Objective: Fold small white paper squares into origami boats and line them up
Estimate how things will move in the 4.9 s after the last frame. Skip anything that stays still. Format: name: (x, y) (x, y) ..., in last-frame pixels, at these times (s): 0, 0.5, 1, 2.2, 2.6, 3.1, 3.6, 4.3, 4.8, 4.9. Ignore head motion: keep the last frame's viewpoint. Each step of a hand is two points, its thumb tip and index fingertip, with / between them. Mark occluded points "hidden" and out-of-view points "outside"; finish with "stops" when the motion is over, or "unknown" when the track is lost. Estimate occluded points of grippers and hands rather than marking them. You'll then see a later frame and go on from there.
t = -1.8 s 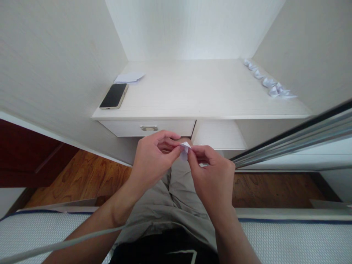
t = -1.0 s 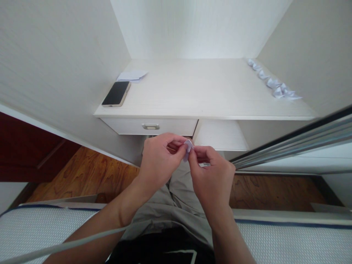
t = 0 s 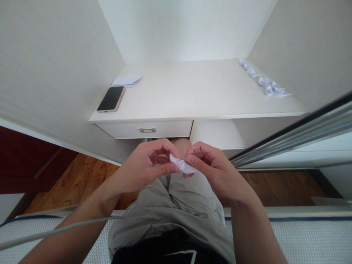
white origami paper boat: (183, 165) (179, 159) (177, 158) (180, 152) (178, 156) (176, 153) (172, 150) (169, 149) (167, 149) (167, 154)
left hand: (180, 167)/(179, 160) (173, 160)/(178, 163) (170, 162)/(174, 163) (166, 157)/(175, 155) (167, 158)/(173, 155) (167, 157)/(177, 156) (169, 159)/(183, 157) (166, 157)/(176, 155) (164, 157)/(167, 154) (165, 158)/(167, 154)
right hand: (186, 155)/(187, 162) (179, 163)/(178, 165) (184, 160)/(178, 165) (180, 156)/(176, 149) (178, 158)/(175, 156) (180, 155)/(175, 152) (183, 153)/(176, 152) (181, 155)/(170, 155) (176, 157)/(164, 156) (176, 157)/(166, 157)

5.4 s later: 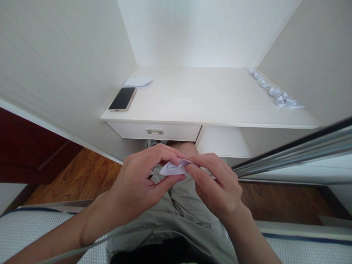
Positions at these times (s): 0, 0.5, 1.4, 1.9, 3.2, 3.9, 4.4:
white origami paper boat: (176, 168) (180, 172) (183, 174) (181, 168) (180, 166) (179, 175) (187, 180)
left hand: (182, 172)/(180, 164) (183, 174)/(187, 169) (183, 183)/(185, 174) (182, 178)/(181, 165) (180, 175)/(177, 174) (172, 181)/(169, 191) (175, 188)/(180, 193)
right hand: (191, 168)/(183, 169) (194, 175)/(183, 176) (192, 171)/(189, 176) (186, 173)/(176, 176) (184, 173)/(175, 179) (184, 184)/(179, 192) (185, 190)/(190, 193)

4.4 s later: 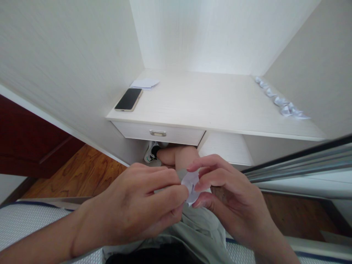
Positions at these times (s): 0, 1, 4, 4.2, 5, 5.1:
white origami paper boat: (193, 187) (212, 186) hidden hidden hidden hidden
left hand: (180, 194)/(185, 200) (196, 180)/(203, 188) (229, 93)/(229, 97) (205, 96)/(205, 97) unknown
right hand: (191, 197)/(195, 201) (220, 190)/(222, 196) (230, 84)/(231, 90) (217, 84)/(216, 92) (211, 87)/(215, 87) (211, 87)/(215, 87)

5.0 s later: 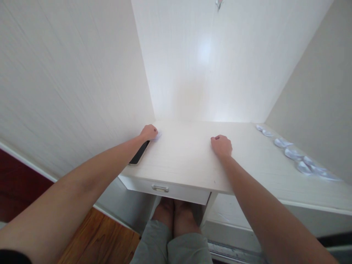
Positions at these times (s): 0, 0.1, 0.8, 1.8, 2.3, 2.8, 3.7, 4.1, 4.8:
small white paper sheet: (156, 134) (156, 134) (190, 145) (190, 149) (192, 154) (193, 157) (192, 181) (196, 212) (188, 236)
right hand: (211, 138)/(215, 138) (212, 138)/(215, 137) (196, 148)/(197, 145) (198, 145)/(198, 143) (195, 147)/(195, 147) (197, 150)/(195, 151) (202, 175)/(201, 172) (204, 220)/(209, 214) (198, 240)/(204, 230)

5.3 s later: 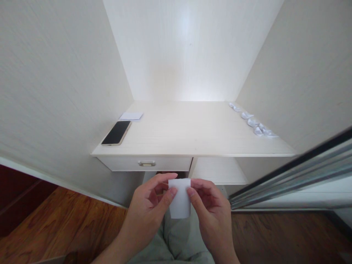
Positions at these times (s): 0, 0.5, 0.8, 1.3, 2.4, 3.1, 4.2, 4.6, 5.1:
small white paper sheet: (180, 198) (183, 175) (182, 140) (174, 111) (177, 119) (176, 117) (176, 117) (176, 119) (176, 121)
left hand: (176, 186)/(177, 177) (179, 167)/(176, 159) (179, 134)/(176, 128) (174, 106)/(173, 105) (176, 113)/(175, 111) (176, 112)/(174, 111) (176, 111)/(174, 109) (176, 112)/(176, 111) (177, 113)/(176, 113)
right hand: (188, 187)/(188, 184) (186, 166)/(188, 161) (182, 133)/(185, 129) (176, 104)/(177, 107) (176, 112)/(178, 115) (176, 112)/(176, 115) (177, 110)/(174, 113) (177, 112)/(174, 115) (176, 113)/(174, 118)

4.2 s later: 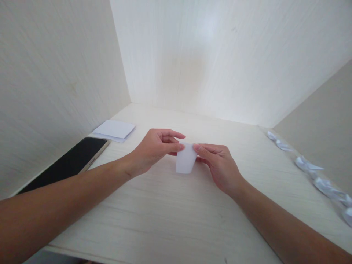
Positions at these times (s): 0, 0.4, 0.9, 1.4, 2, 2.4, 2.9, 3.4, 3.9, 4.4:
small white paper sheet: (186, 158) (186, 161) (185, 167) (185, 171) (183, 173) (183, 175) (180, 165) (179, 164) (164, 137) (181, 144)
left hand: (188, 146)/(186, 138) (190, 147)/(188, 142) (190, 150)/(189, 147) (188, 154)/(188, 150) (189, 154)/(187, 153) (189, 154)/(190, 152) (186, 146)/(184, 143) (187, 146)/(182, 139) (173, 122)/(162, 121) (181, 126)/(172, 127)
right hand: (191, 144)/(185, 148) (190, 147)/(183, 151) (189, 150)/(183, 157) (187, 152)/(182, 162) (185, 156)/(188, 170) (184, 157)/(189, 172) (185, 156)/(194, 171) (185, 157)/(188, 171) (188, 155)/(188, 165) (190, 146)/(189, 154)

